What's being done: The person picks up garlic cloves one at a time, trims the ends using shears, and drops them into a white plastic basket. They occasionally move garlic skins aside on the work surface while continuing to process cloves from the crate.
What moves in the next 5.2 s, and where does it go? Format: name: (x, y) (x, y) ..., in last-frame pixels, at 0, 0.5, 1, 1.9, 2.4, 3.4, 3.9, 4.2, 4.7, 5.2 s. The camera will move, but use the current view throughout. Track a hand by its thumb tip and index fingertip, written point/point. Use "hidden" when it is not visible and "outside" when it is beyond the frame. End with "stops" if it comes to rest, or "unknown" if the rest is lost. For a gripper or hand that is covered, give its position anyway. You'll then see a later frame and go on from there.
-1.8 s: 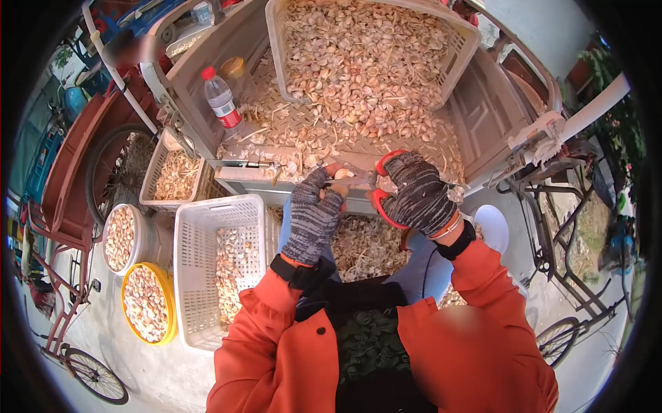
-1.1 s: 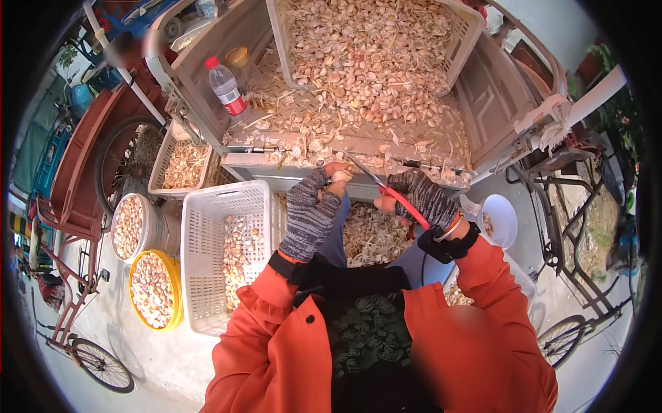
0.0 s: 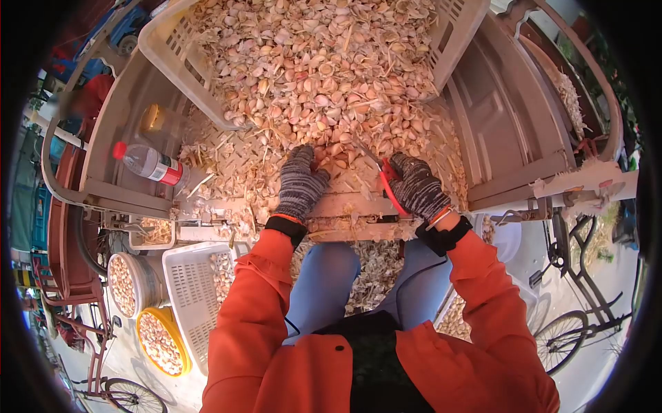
red-handled shears: (384, 169) (374, 147) (331, 141) (385, 189) (409, 232) (413, 239) (365, 269) (276, 272) (227, 316) (254, 284)
garlic clove: hidden hidden (319, 149) (335, 182) (325, 228) (332, 239) (280, 259) (265, 277) (234, 315) hidden
left hand: (323, 169)/(315, 154) (323, 162)/(317, 142) (321, 151)/(326, 152) (337, 191)/(343, 185) (336, 242)/(340, 236) (344, 255)/(349, 248) (289, 266)/(297, 256) (258, 278)/(271, 269) (235, 319)/(246, 319) (202, 297)/(200, 291)
right hand: (384, 173)/(391, 166) (376, 153)/(381, 144) (339, 147)/(338, 132) (392, 199)/(396, 184) (417, 247)/(421, 221) (391, 257)/(406, 237) (349, 293)/(349, 273) (283, 287)/(272, 262) (234, 316)/(219, 307) (272, 300)/(260, 273)

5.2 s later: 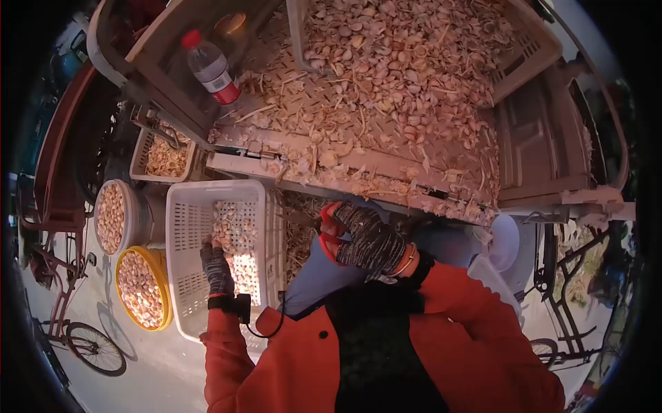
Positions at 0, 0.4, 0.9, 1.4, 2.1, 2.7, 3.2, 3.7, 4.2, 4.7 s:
red-handled shears: (321, 224) (465, 199) (482, 198) (480, 221) (469, 180) (431, 109) (461, 136) (473, 185) (472, 193) (448, 179)
small handful of garlic cloves: hidden (425, 135) (435, 128) (462, 193) (430, 151) (405, 123) (440, 153) (428, 161) (417, 169) (423, 159)
left hand: (216, 240)/(213, 234) (429, 143)/(430, 126) (442, 133)/(438, 130) (468, 194)/(465, 181) (404, 133)/(415, 115) (410, 117)/(409, 118) (444, 153)/(443, 150) (457, 200)/(460, 187) (420, 167)/(424, 158) (425, 172)/(424, 154)
right hand: (336, 246)/(334, 211) (450, 214)/(464, 193) (472, 210)/(486, 197) (478, 234)/(485, 221) (462, 185)/(464, 185) (432, 115)/(438, 109) (458, 144)/(459, 135) (472, 196)/(482, 184) (468, 203)/(476, 196) (454, 196)/(461, 172)

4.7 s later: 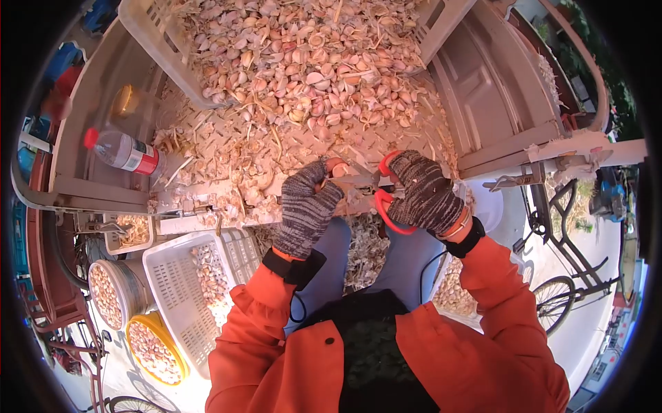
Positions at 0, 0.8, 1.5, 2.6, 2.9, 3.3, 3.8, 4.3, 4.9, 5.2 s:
red-handled shears: (375, 182) (357, 129) (383, 125) (385, 159) (326, 105) (337, 118) (406, 206) (393, 213) (379, 97) (350, 101)
small handful of garlic cloves: (338, 170) (307, 149) (340, 147) (259, 228) hidden hidden hidden hidden hidden hidden
small handful of garlic cloves: hidden hidden hidden hidden hidden hidden (373, 200) (358, 192) (289, 124) hidden
left hand: (344, 186)/(339, 164) (309, 148)/(311, 142) (332, 138)/(346, 140) (254, 228)/(269, 223) (206, 293)/(201, 287) (288, 173)/(287, 156) (366, 205)/(372, 186) (362, 188)/(363, 178) (288, 118)/(297, 118) (307, 133)/(301, 116)
right hand: (388, 199)/(389, 169) (364, 138)/(362, 124) (384, 137)/(388, 122) (376, 172)/(387, 166) (331, 118)/(333, 99) (343, 135)/(345, 113) (412, 223)/(420, 191) (393, 229)/(390, 214) (378, 101)/(386, 89) (355, 110)/(360, 95)

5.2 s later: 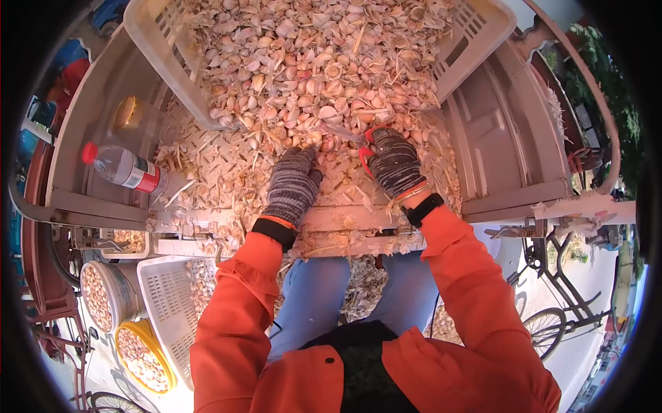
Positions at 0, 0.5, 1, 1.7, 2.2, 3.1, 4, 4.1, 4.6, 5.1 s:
red-handled shears: (362, 140) (390, 153) (401, 160) (370, 136) (406, 162) (403, 241) (397, 155) (402, 160) (411, 224) (404, 232)
small handful of garlic cloves: hidden hidden hidden hidden (351, 174) (371, 223) (370, 218) (370, 217) (369, 214) (363, 223)
left hand: (315, 170)/(310, 151) (313, 170)/(305, 157) (320, 161)/(323, 165) (352, 170)/(355, 154) (350, 165)/(365, 164) (367, 216)/(367, 196) (352, 171)/(355, 155) (352, 168)/(354, 154) (361, 204)/(370, 206) (363, 215)/(369, 215)
right hand: (367, 150)/(373, 135) (395, 164)/(399, 151) (403, 171)/(409, 163) (372, 145)/(381, 133) (398, 174)/(405, 166) (403, 254)/(415, 239) (399, 161)/(405, 154) (405, 169)/(410, 161) (414, 236)/(425, 218) (404, 245)/(414, 228)

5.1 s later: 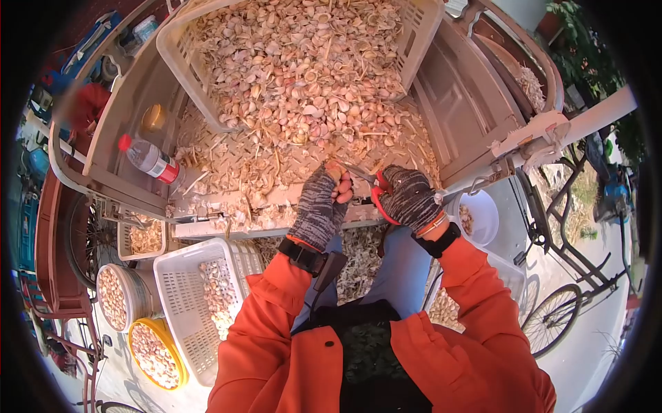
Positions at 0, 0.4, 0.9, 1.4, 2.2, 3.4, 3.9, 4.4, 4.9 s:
red-handled shears: (373, 182) (324, 130) (334, 133) (388, 142) (352, 126) (367, 189) (325, 143) (348, 149) (351, 179)
small handful of garlic cloves: (336, 173) (206, 255) hidden hidden hidden hidden hidden hidden hidden
small handful of garlic cloves: hidden hidden hidden hidden hidden (333, 187) (308, 151) (321, 164) (314, 175)
left hand: (335, 167)/(340, 167) (209, 253)/(209, 249) (290, 161)/(293, 152) (319, 159)/(320, 144) (338, 151)/(333, 140) (333, 185)/(336, 179) (310, 149)/(314, 151) (320, 162)/(322, 160) (319, 176)/(317, 171)
right hand: (375, 192)/(382, 178) (328, 137)/(332, 125) (337, 143)/(343, 133) (386, 146)/(391, 145) (351, 142)/(356, 126) (372, 200)/(377, 186) (332, 149)/(334, 137) (350, 161)/(351, 143) (353, 187)/(353, 176)

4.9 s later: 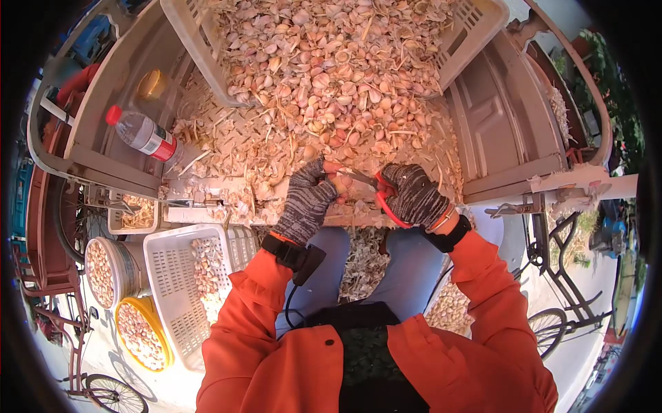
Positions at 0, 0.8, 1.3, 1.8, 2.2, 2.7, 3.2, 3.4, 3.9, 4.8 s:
red-handled shears: (378, 185) (360, 141) (279, 129) (296, 115) (283, 142) (260, 122) (262, 123) (283, 107) (412, 157) (383, 202)
small handful of garlic cloves: (338, 178) (275, 169) (241, 165) (256, 194) (257, 180) (214, 230) hidden hidden hidden hidden
left hand: (344, 181)/(341, 172) (315, 152)/(314, 144) (235, 158)/(248, 159) (246, 181)/(258, 184) (249, 173)/(264, 170) (206, 228)/(214, 218) (188, 250)/(178, 236) (212, 179)/(227, 170) (266, 159)/(274, 135) (346, 179)/(335, 168)
right hand: (379, 195)/(379, 181) (358, 148)/(364, 134) (287, 139)/(288, 126) (298, 127)/(305, 115) (292, 148)/(295, 135) (263, 133)/(267, 117) (269, 129)/(269, 116) (283, 126)/(288, 108) (407, 158)/(409, 153) (378, 219)/(389, 202)

